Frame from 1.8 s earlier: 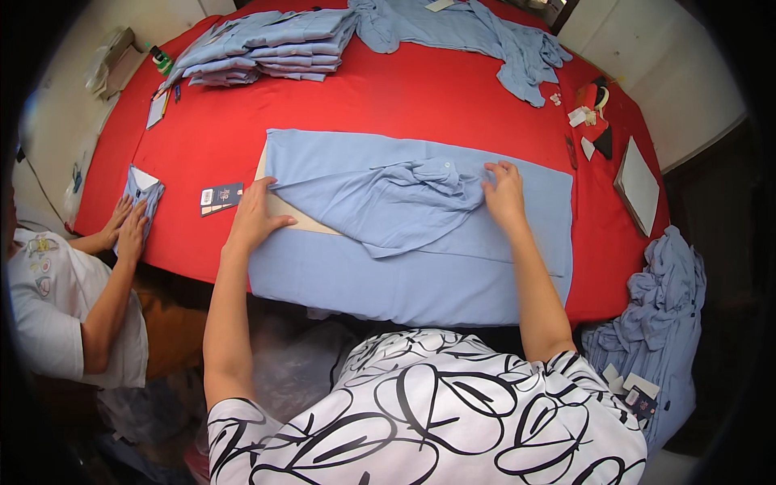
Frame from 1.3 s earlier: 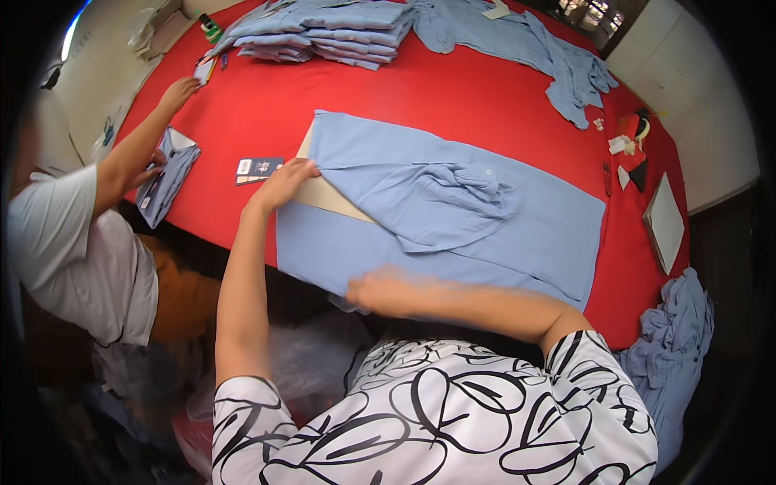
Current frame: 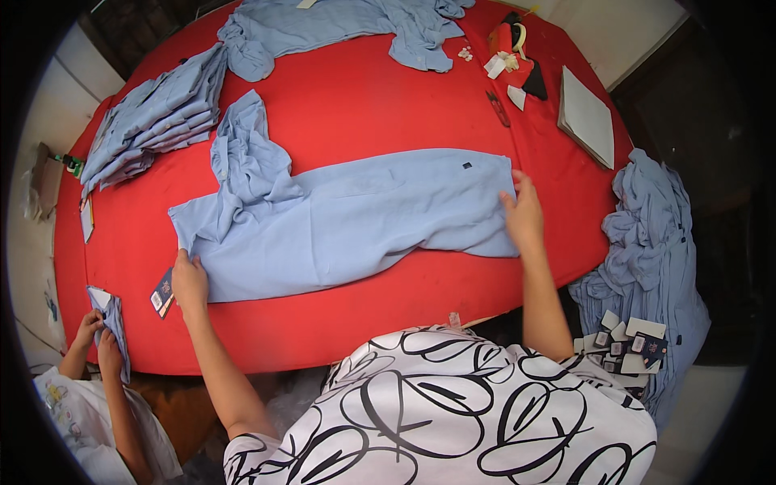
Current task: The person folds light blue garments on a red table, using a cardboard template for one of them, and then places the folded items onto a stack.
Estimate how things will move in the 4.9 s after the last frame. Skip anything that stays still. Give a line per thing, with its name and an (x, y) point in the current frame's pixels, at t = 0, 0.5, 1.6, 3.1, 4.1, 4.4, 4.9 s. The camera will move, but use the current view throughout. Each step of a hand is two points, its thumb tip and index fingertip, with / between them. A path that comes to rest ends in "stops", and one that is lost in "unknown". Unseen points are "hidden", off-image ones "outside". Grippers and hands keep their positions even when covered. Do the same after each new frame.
light blue shirt: (346, 224) (349, 218) (322, 225) (308, 224) (344, 218) (302, 225) (301, 229)
left hand: (193, 255)/(185, 255) (206, 269)/(198, 270) (207, 259)/(198, 260) (203, 252)/(199, 243) (361, 238)/(352, 203) (339, 235)/(330, 195) (353, 211)/(369, 191)
right hand: (502, 194)/(511, 181) (512, 177)/(518, 160) (364, 231)/(370, 235) (400, 214)/(370, 213) (508, 185)/(519, 175) (347, 243)/(354, 207) (437, 182)/(426, 173)

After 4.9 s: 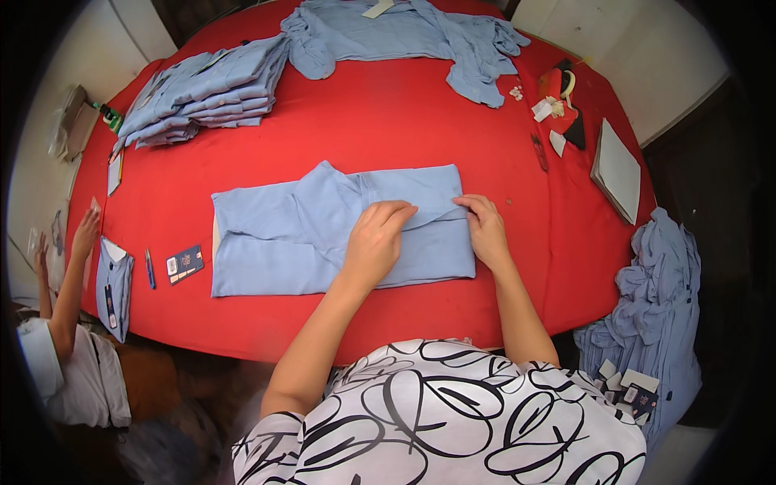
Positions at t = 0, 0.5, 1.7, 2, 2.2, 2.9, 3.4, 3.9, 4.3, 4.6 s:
light blue shirt: (339, 233) (339, 228) (307, 244) (268, 235) (274, 235) (300, 249) (385, 239) (390, 240) stops
left hand: (395, 226)/(413, 210) (457, 189)/(455, 185) (320, 197)/(313, 184) (211, 235)/(203, 238) (217, 232)/(209, 236) (238, 254)/(234, 259) (337, 277)/(332, 266) (361, 194)/(348, 185) (397, 146)/(382, 149) (393, 156)/(375, 158)
right hand: (473, 212)/(465, 203) (475, 229)/(480, 227) (452, 257)/(433, 247) (402, 247)/(389, 247) (339, 231)/(333, 228) (356, 247)/(361, 240) (384, 190)/(389, 160) (383, 206)/(386, 171) (396, 245)/(405, 208) (382, 257)/(392, 216)

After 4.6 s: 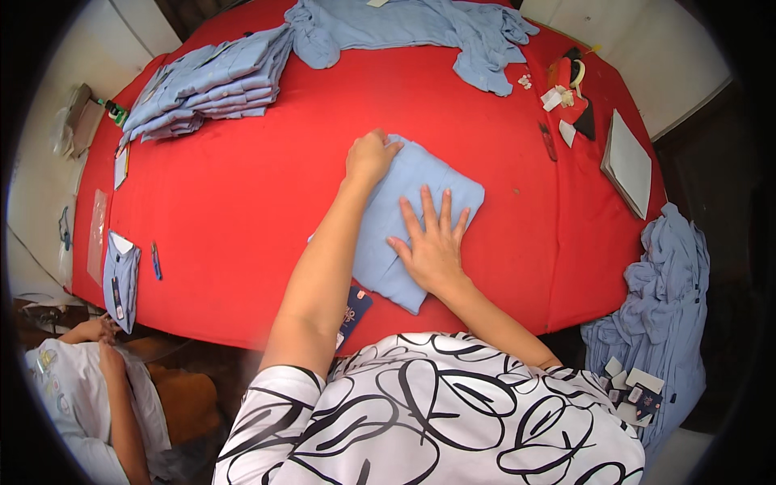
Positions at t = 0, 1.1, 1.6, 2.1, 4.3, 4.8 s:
light blue shirt: (398, 221) (384, 200) (406, 216) (406, 221) (401, 220) (404, 215)
left hand: (400, 141)/(382, 143) (307, 204)/(315, 191) (347, 161)/(344, 152) (349, 158)/(346, 149) (338, 348)/(326, 359) (351, 181)/(343, 155)
right hand: (388, 244)/(398, 202) (487, 238)/(464, 223) (438, 142)/(432, 138) (435, 146)/(433, 144) (413, 227)/(422, 197) (455, 169)/(451, 153)

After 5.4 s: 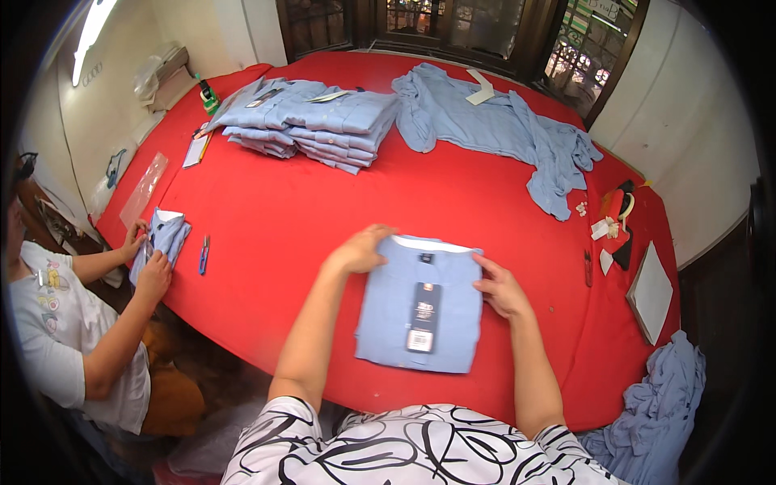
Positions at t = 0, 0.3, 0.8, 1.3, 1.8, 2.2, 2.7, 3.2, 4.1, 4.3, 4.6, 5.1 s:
light blue shirt: (421, 303) (303, 233) (266, 216) (269, 201) stops
light blue shirt: (487, 121) (487, 121) (481, 122) (488, 165) (476, 338) (470, 362) (474, 355) (500, 381) (455, 320) (454, 323) (450, 335) (447, 317)
left hand: (378, 261)/(391, 229) (265, 197)/(278, 173) (251, 178)/(259, 161) (322, 194)/(323, 187) (438, 298)/(432, 279) (358, 410)/(355, 401) (452, 296)/(442, 284) (347, 281)/(349, 301) (333, 345)/(303, 332) (330, 377)/(309, 368) (277, 356)/(267, 353) (329, 262)/(317, 242)
right hand: (471, 285)/(469, 256) (345, 219)/(346, 190) (472, 149)/(472, 144) (494, 260)/(493, 263) (461, 326)/(466, 319) (481, 379)/(480, 376) (492, 386)/(487, 384) (632, 348)/(625, 348) (520, 382)/(541, 367) (526, 389)/(537, 374) (572, 415)/(575, 401) (537, 342)/(552, 328)

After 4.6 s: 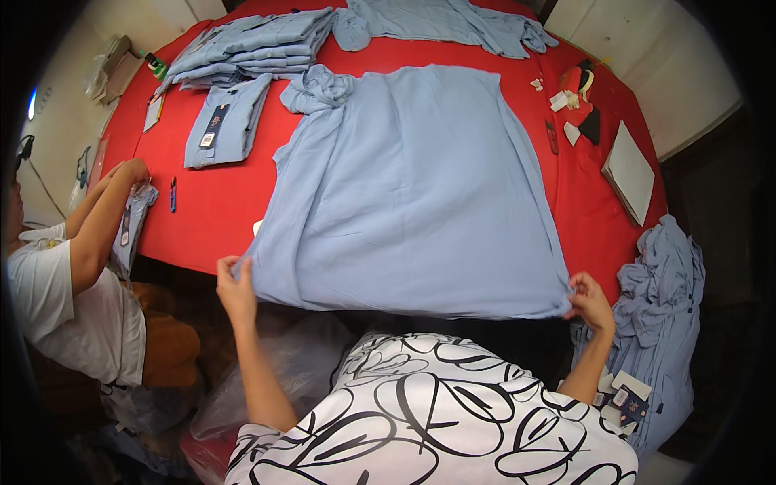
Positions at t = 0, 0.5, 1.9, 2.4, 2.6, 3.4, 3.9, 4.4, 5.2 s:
light blue shirt: (406, 194) (409, 191) (401, 198) (402, 198) (408, 196) (420, 193) (420, 183) (402, 181) (384, 186)
cardboard template sheet: (629, 171) (629, 171) (629, 171) (629, 171) (629, 171) (629, 171) (630, 173) (634, 174) (491, 103)
left hand: (249, 257)/(241, 258) (291, 161)/(277, 147) (262, 252)/(246, 260) (245, 248)/(243, 247) (252, 221)/(246, 206) (258, 207)/(248, 192) (281, 163)/(257, 155) (277, 143)/(278, 134) (270, 127)/(260, 124)
right hand: (566, 296)/(567, 281) (514, 214)/(528, 200) (548, 262)/(566, 257) (535, 324)/(538, 311) (533, 332)/(533, 318) (573, 279)/(571, 278) (614, 158)/(626, 167) (651, 170)/(652, 170) (597, 121)/(584, 101)

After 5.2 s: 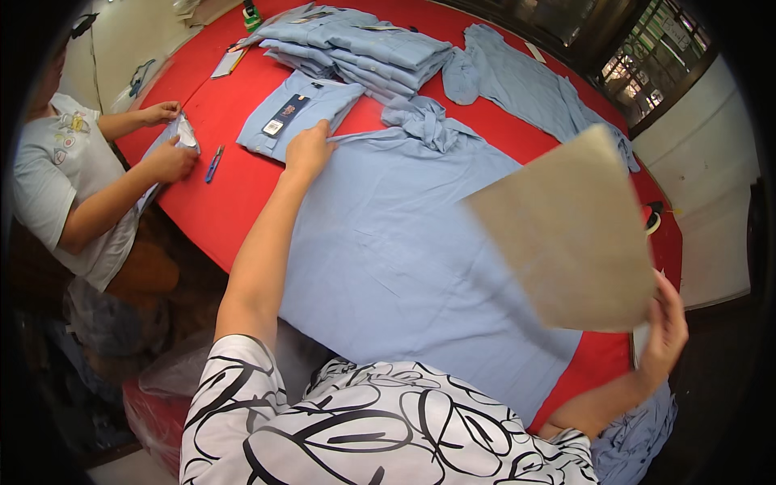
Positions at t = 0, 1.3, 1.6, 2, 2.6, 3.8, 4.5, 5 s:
light blue shirt: (424, 255) (435, 263) (434, 265) (425, 268) (428, 261) (436, 256) (410, 287) (427, 297)
cardboard template sheet: (570, 236) (414, 233) (358, 234) (348, 236) (346, 237) (346, 234) (293, 214) (297, 208)
left hand: (335, 146)/(326, 138) (292, 245)/(301, 209) (266, 231)/(269, 208) (258, 248)/(256, 236) (355, 255)/(338, 216) (355, 260)/(336, 218) (344, 258)/(328, 220) (319, 229)/(332, 208)
right hand: (651, 298)/(651, 276) (514, 226)/(511, 214) (419, 203)/(417, 197) (414, 206)/(414, 202) (412, 207)/(414, 202) (431, 153)/(439, 135) (332, 225)/(335, 195) (530, 242)/(526, 222)

